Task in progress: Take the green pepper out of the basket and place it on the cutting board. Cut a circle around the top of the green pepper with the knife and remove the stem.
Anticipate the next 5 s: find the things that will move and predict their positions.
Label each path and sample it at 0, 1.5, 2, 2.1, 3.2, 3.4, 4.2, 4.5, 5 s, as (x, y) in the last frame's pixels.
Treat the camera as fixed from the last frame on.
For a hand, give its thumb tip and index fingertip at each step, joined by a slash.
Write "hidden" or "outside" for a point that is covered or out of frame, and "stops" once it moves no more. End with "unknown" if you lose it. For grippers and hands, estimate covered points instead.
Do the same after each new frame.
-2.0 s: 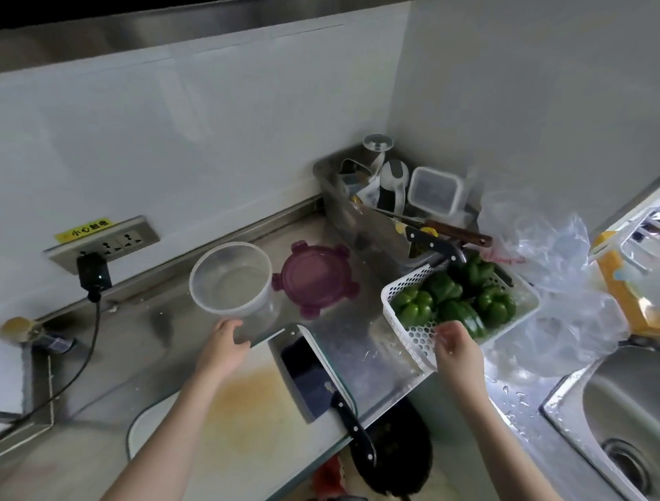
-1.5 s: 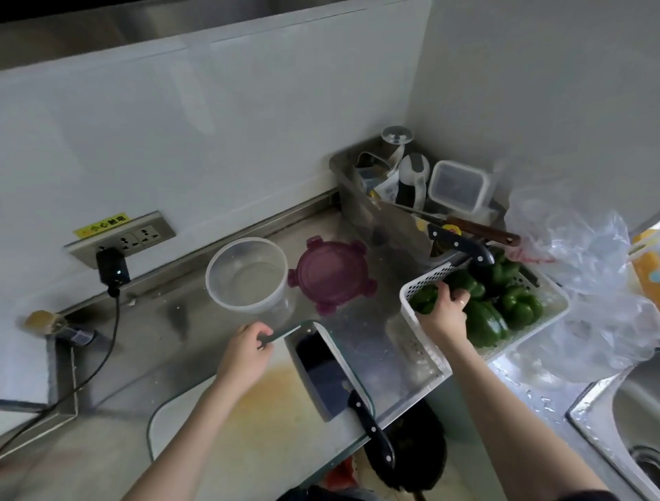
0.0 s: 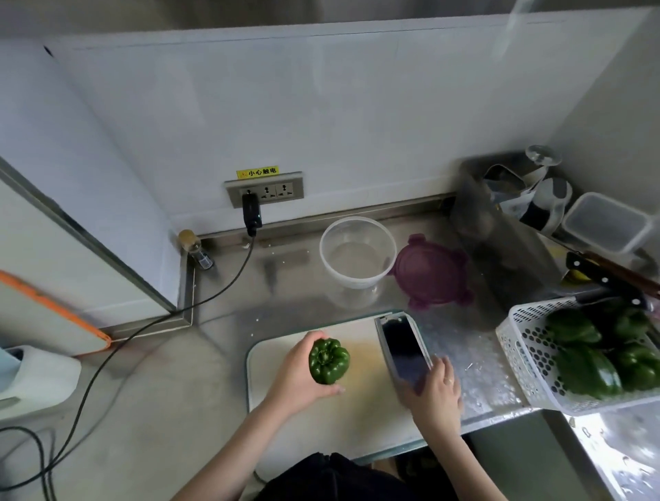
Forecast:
green bell pepper: (329, 361) (326, 362) (327, 363) (326, 362) (321, 354) (317, 345) (312, 352) stops
cleaver with black handle: (408, 364) (384, 384) (381, 385) (377, 382) (382, 375) (376, 374) (373, 397) stops
left hand: (348, 394)/(331, 341) (330, 387)/(317, 344) (331, 389)/(319, 344) (330, 387)/(318, 345) (327, 379)/(316, 339) (321, 369)/(312, 325) (317, 369)/(310, 345) stops
right hand: (399, 378)/(433, 357) (392, 372)/(400, 380) (386, 377)/(391, 379) (386, 373)/(393, 380) (377, 367)/(375, 361) (371, 373)/(373, 364) (373, 393)/(376, 396) (370, 390)/(375, 400) (368, 388)/(373, 405)

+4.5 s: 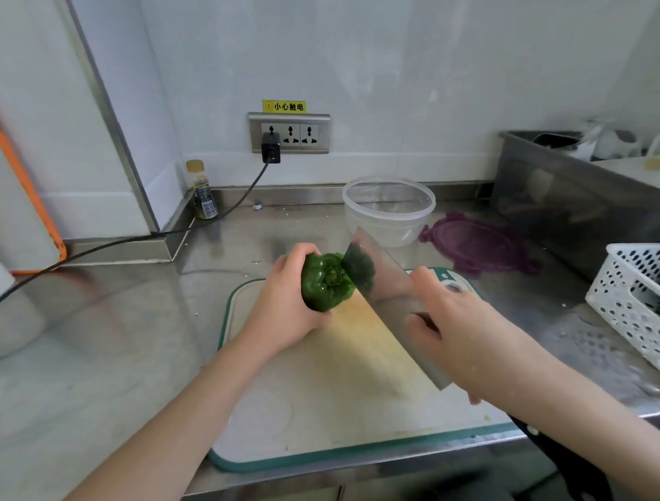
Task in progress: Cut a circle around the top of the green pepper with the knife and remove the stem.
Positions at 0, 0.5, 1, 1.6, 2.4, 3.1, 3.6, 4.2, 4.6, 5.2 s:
green bell pepper: (326, 281) (329, 281) (322, 278) (341, 292) (341, 296) (345, 299) (345, 298) (344, 294) (350, 294) (339, 300)
cleaver with black handle: (410, 322) (414, 327) (403, 317) (396, 296) (382, 283) (371, 266) (370, 263) (366, 257) (415, 262) (469, 373)
left hand: (332, 312)/(324, 259) (331, 314)/(328, 259) (329, 311)/(318, 259) (365, 320)/(327, 281) (353, 328)/(330, 283) (354, 333)/(333, 286) (353, 329)/(330, 285) (354, 325)/(327, 284) (372, 331)/(335, 271) (365, 352)/(347, 268)
right hand: (416, 310)/(426, 312) (413, 307)/(425, 312) (402, 301)/(417, 304) (404, 285)/(424, 291) (382, 278)/(394, 278) (377, 267)/(390, 270) (373, 259)/(387, 264) (366, 249)/(377, 257) (403, 238)/(413, 235) (451, 345)/(457, 343)

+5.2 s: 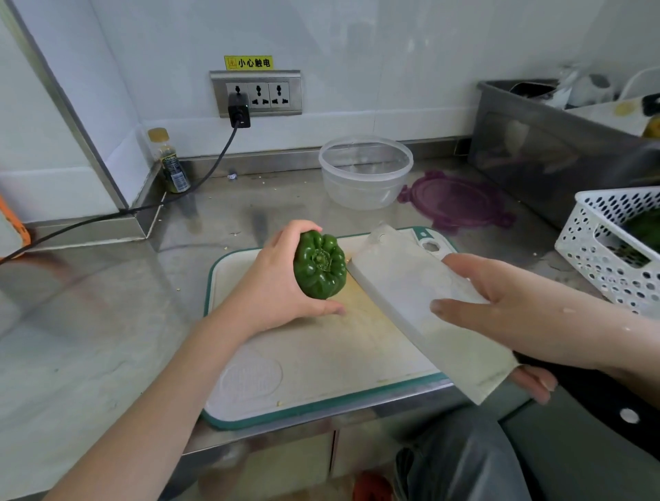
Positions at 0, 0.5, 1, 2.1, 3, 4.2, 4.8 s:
cleaver with black handle: (443, 322) (436, 310) (426, 306) (419, 283) (418, 289) (447, 303) (423, 303)
left hand: (347, 312)/(326, 233) (348, 307)/(326, 232) (344, 295)/(318, 231) (341, 285)/(307, 231) (341, 290)/(309, 231) (324, 306)/(323, 228) (337, 303)/(325, 234)
right hand: (427, 298)/(433, 296) (409, 285)/(429, 278) (412, 280)/(441, 280) (385, 255)/(408, 254) (389, 249)/(407, 262) (425, 277)/(442, 276) (409, 273)/(443, 273)

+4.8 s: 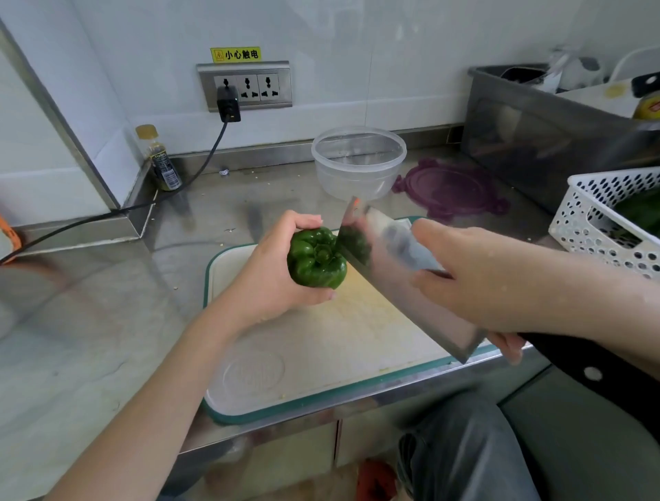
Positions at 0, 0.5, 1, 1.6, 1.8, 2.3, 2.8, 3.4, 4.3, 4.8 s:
cleaver with black handle: (423, 291) (408, 289) (420, 285) (418, 287) (424, 288) (409, 289) (408, 256) (422, 272) (417, 297) (412, 299)
left hand: (336, 295)/(322, 227) (337, 285)/(310, 230) (339, 286)/(315, 232) (340, 287)/(314, 230) (339, 286)/(314, 231) (340, 283)/(313, 231) (334, 283)/(306, 235) (329, 288)/(309, 205) (328, 298)/(322, 225) (326, 290)/(318, 225)
right hand: (408, 262)/(441, 260) (387, 260)/(415, 259) (388, 252)/(405, 249) (386, 254)/(388, 269) (384, 255)/(394, 265) (381, 261)/(394, 265) (380, 233)/(387, 235) (393, 248)/(398, 237) (401, 267)/(430, 266) (386, 267)/(403, 267)

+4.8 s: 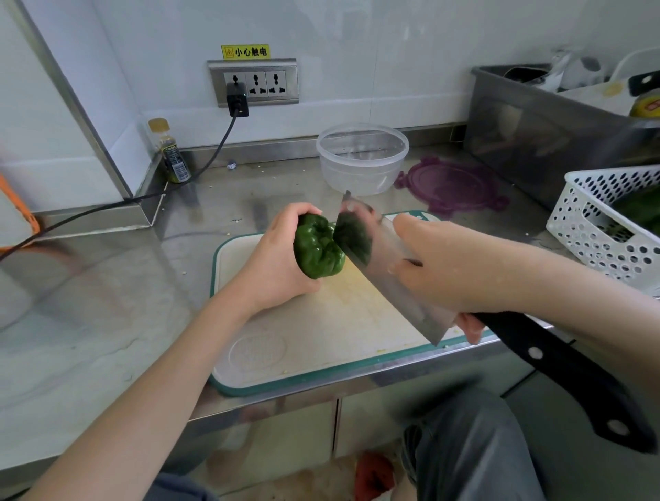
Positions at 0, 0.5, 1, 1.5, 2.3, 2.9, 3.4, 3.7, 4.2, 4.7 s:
green bell pepper: (319, 246) (314, 244) (315, 245) (315, 246) (308, 240) (304, 240) (303, 229) stops
cleaver with black handle: (407, 281) (393, 267) (415, 291) (419, 263) (394, 260) (386, 241) (419, 263) (393, 256) stops
left hand: (327, 277)/(321, 215) (321, 273)/(312, 213) (318, 276)/(316, 215) (316, 277)/(319, 214) (311, 274)/(309, 212) (306, 274)/(307, 215) (323, 261)/(301, 195) (318, 248)/(295, 181) (328, 247)/(302, 185) (328, 254)/(301, 186)
right hand: (384, 252)/(399, 249) (374, 245)/(380, 242) (378, 264)/(390, 270) (380, 234)/(407, 245) (375, 238)/(391, 242) (361, 221)/(366, 217) (406, 251)/(417, 249) (386, 239)/(414, 238) (305, 233)/(304, 220) (322, 221)/(339, 208)

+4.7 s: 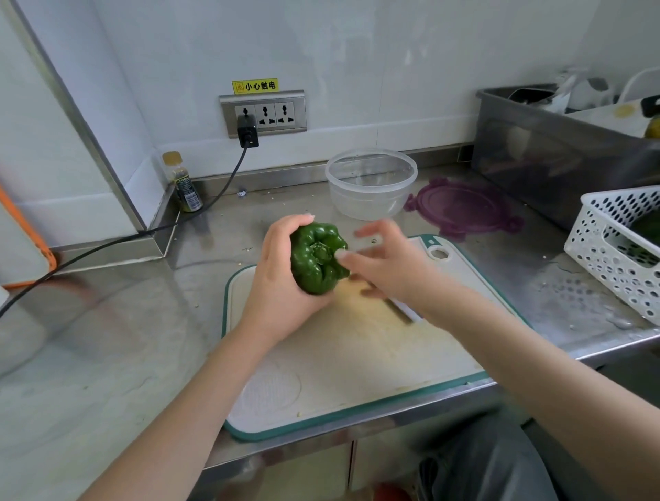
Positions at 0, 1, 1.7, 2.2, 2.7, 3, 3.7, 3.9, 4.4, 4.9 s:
green bell pepper: (319, 258) (322, 259) (324, 268) (330, 271) (330, 264) (321, 266) stops
cleaver with black handle: (412, 300) (412, 300) (412, 300) (414, 287) (410, 253) (413, 261) (421, 291) (424, 290) (419, 291) (408, 291)
left hand: (340, 285)/(313, 219) (335, 284)/(315, 224) (338, 278)/(322, 230) (337, 304)/(335, 239) (347, 297)/(328, 232) (327, 296)/(323, 237) (331, 297)/(322, 233) (330, 296)/(322, 234) (329, 296)/(321, 234) (327, 293)/(316, 233)
right hand: (334, 254)/(351, 239) (320, 257)/(321, 244) (332, 270)/(323, 253) (400, 310)/(437, 279) (416, 254)/(423, 259) (423, 255)/(477, 280) (428, 288)/(453, 311) (432, 286)/(479, 312) (432, 289)/(465, 316) (413, 287)/(462, 308)

